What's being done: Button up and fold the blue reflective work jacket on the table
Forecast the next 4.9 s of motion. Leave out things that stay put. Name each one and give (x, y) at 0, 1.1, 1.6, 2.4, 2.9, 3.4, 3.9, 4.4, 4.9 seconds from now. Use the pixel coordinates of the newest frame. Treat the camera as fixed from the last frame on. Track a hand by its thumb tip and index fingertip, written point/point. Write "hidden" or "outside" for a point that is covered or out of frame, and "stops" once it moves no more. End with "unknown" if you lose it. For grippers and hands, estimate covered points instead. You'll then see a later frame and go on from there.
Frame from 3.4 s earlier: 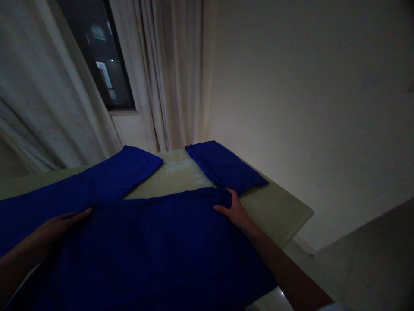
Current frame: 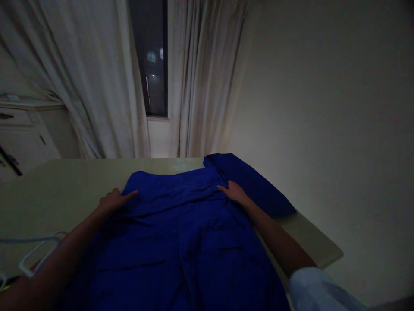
blue work jacket with reflective stripes: (178, 238) (174, 212) (161, 217) (182, 215) (178, 217) (173, 215) (178, 208) stops
left hand: (137, 190)/(122, 194) (157, 163)/(156, 167) (127, 187)/(122, 181) (165, 154)/(167, 150) (170, 188)/(172, 186) (181, 221)/(183, 223) (186, 234)/(187, 230) (184, 233)/(182, 236) (184, 231)/(184, 233)
right hand: (218, 187)/(225, 185) (182, 157)/(182, 151) (191, 165)/(188, 166) (259, 197)/(262, 194) (215, 211)/(211, 203) (193, 236)/(190, 226) (192, 230)/(191, 233) (190, 233)/(193, 232) (190, 228)/(192, 229)

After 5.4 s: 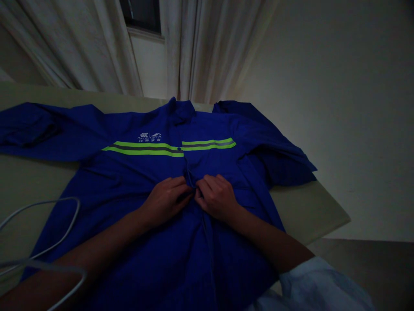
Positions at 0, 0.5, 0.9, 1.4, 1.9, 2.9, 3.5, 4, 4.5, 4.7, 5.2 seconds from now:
left hand: (190, 193)/(190, 196) (189, 192)/(188, 195) (186, 190)/(190, 192) (192, 191)/(187, 189) (183, 181)/(187, 178) (198, 214)/(195, 212) (199, 213)/(196, 211) (198, 216)/(198, 212) (197, 216)/(195, 216) (196, 217)/(193, 217) (197, 218)/(196, 215)
right hand: (198, 188)/(199, 190) (200, 192)/(199, 192) (198, 190)/(198, 190) (207, 195)/(201, 193) (200, 216)/(205, 209) (210, 214)/(203, 207) (203, 215)/(204, 212) (206, 217)/(205, 214) (204, 213)/(202, 209) (205, 213)/(203, 209) (204, 217)/(205, 212)

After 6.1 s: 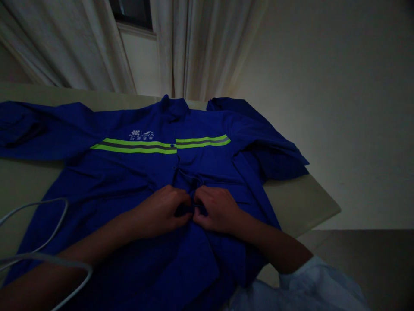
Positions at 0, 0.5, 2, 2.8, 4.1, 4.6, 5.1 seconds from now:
left hand: (188, 213)/(186, 215) (186, 211)/(184, 216) (188, 217)/(184, 216) (181, 209)/(185, 209) (183, 232)/(201, 227) unknown
right hand: (195, 210)/(196, 205) (194, 211)/(194, 205) (196, 213)/(196, 209) (199, 205)/(199, 205) (204, 200)/(205, 200) (201, 204)/(202, 205) (202, 209)/(206, 209)

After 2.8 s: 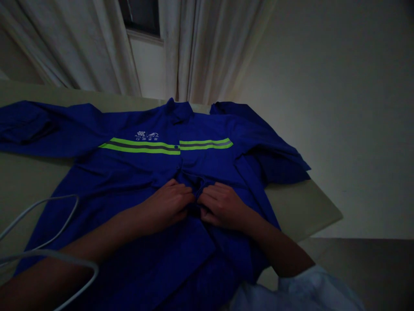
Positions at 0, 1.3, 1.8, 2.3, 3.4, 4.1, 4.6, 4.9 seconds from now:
blue work jacket with reflective stripes: (179, 184) (178, 185) (174, 184) (174, 186) (182, 197) (179, 187) stops
left hand: (184, 209)/(188, 210) (186, 231)/(203, 227) unknown
right hand: (202, 206)/(202, 206) (206, 201)/(208, 201) (203, 205)/(204, 206) (204, 210)/(209, 209) (193, 221)/(209, 211) (192, 195)/(192, 194) (190, 201)/(188, 199) (189, 194)/(189, 195)

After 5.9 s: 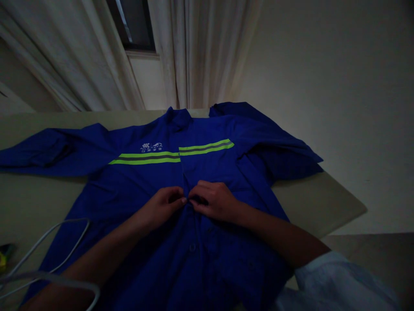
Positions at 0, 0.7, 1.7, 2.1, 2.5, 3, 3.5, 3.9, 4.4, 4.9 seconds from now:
left hand: (191, 199)/(183, 203) (189, 201)/(182, 203) (188, 192)/(181, 203) (187, 256)/(188, 249) (188, 242)/(190, 251) (183, 245)/(188, 250) (190, 239)/(193, 240) (195, 228)/(204, 231) (201, 222)/(204, 223) (196, 219)/(197, 222)
right hand: (193, 202)/(190, 200) (190, 205)/(191, 204) (188, 201)/(189, 196) (211, 242)/(216, 226) (208, 246)/(204, 225) (210, 230)/(201, 225) (210, 224)/(202, 219) (206, 219)/(202, 211) (208, 216)/(213, 213) (210, 218)/(210, 220)

